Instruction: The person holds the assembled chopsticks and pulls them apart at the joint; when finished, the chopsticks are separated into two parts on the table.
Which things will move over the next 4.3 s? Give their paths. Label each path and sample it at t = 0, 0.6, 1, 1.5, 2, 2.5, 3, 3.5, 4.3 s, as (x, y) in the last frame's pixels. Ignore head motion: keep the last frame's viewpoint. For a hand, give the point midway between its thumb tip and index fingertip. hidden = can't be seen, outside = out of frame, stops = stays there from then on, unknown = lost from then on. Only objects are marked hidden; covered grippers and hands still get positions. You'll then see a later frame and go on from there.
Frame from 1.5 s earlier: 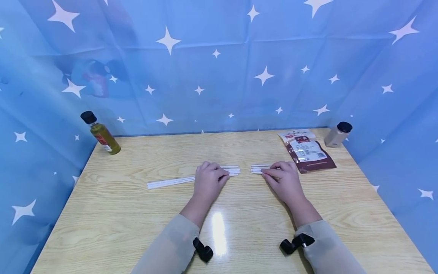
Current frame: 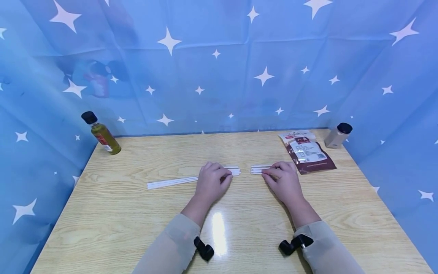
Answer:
left hand: (237, 175) (235, 175) (230, 177) (216, 177) (196, 178) (179, 180) (170, 180) stops
right hand: (269, 174) (267, 172) (261, 172) (248, 172) (231, 173) (212, 175) (198, 176) stops

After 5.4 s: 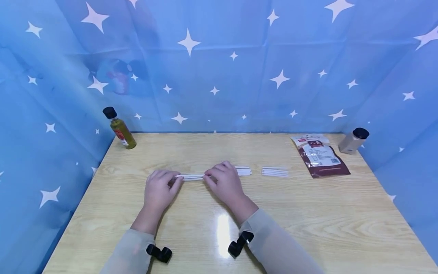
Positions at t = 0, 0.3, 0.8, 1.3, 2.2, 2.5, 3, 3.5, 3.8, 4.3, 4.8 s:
white chopstick half: (177, 176) (183, 176) (191, 177) (201, 178) (217, 178) (226, 178) (240, 178) (244, 180) stops
white chopstick half: (201, 175) (206, 176) (214, 177) (224, 177) (241, 178) (250, 178) (263, 179) (266, 181) stops
left hand: (186, 177) (191, 176) (199, 177) (210, 177) (222, 177) (230, 177) (244, 179) (249, 182) stops
right hand: (209, 176) (213, 176) (219, 177) (230, 177) (249, 179) (257, 178) (268, 180) (269, 182) (267, 184) stops

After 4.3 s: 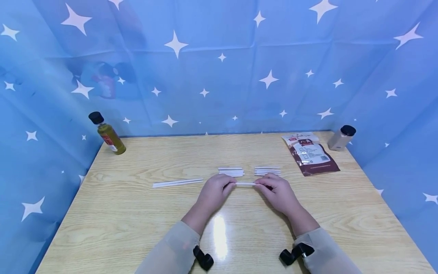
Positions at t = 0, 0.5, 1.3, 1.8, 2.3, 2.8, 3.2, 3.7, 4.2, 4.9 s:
white chopstick half: (257, 184) (257, 185) (258, 185) (258, 184) (260, 182) (264, 175) stops
left hand: (242, 184) (242, 185) (241, 185) (240, 184) (240, 184) (239, 179) (240, 177) (239, 177) (239, 174) (237, 180)
right hand: (260, 185) (260, 186) (261, 185) (264, 183) (264, 182) (269, 176) (273, 176) (274, 176) (274, 176) (270, 178)

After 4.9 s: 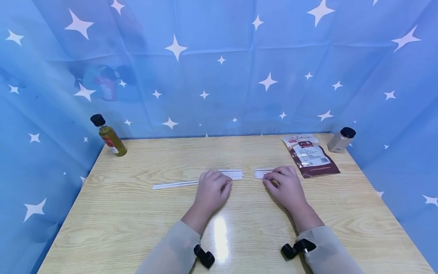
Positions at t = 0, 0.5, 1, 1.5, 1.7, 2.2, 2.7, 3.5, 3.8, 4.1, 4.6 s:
left hand: (237, 182) (235, 185) (223, 187) (205, 187) (199, 187) (182, 186) (175, 184) (176, 185) (177, 185) (177, 184) (182, 185)
right hand: (270, 179) (260, 180) (245, 180) (231, 180) (226, 180) (215, 179) (201, 181) stops

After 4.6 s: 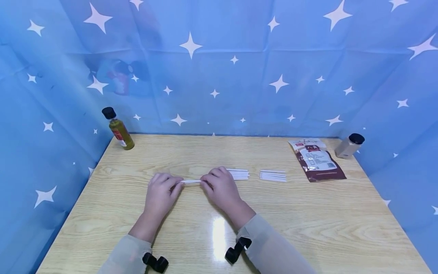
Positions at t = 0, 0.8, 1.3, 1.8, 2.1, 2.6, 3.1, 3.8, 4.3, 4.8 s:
white chopstick half: (179, 182) (193, 185) (210, 184) (230, 185) (240, 186) (242, 188) (241, 185) (239, 183) (239, 180) (241, 180)
white chopstick half: (202, 181) (216, 185) (233, 185) (253, 186) (264, 188) (266, 190) (267, 189) (273, 182) stops
left hand: (189, 182) (202, 186) (218, 185) (238, 185) (248, 188) (251, 190) (248, 188) (247, 184) (247, 181) (249, 180)
right hand: (206, 182) (219, 187) (236, 186) (256, 187) (266, 189) (269, 191) (271, 191) (278, 183) stops

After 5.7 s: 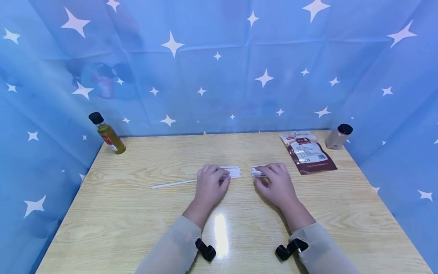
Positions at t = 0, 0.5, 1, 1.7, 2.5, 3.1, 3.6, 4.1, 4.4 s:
white two-piece chopstick: (177, 183) (177, 183) (177, 183) (179, 183) (191, 186) (196, 189) (210, 190) (220, 191) (220, 192)
left hand: (234, 176) (220, 174) (197, 178) (179, 185) (192, 187) (199, 190) (213, 190) (223, 192) (223, 192)
right hand: (261, 175) (242, 178) (223, 177) (206, 180) (203, 186) (209, 189) (223, 191) (233, 193) (234, 194)

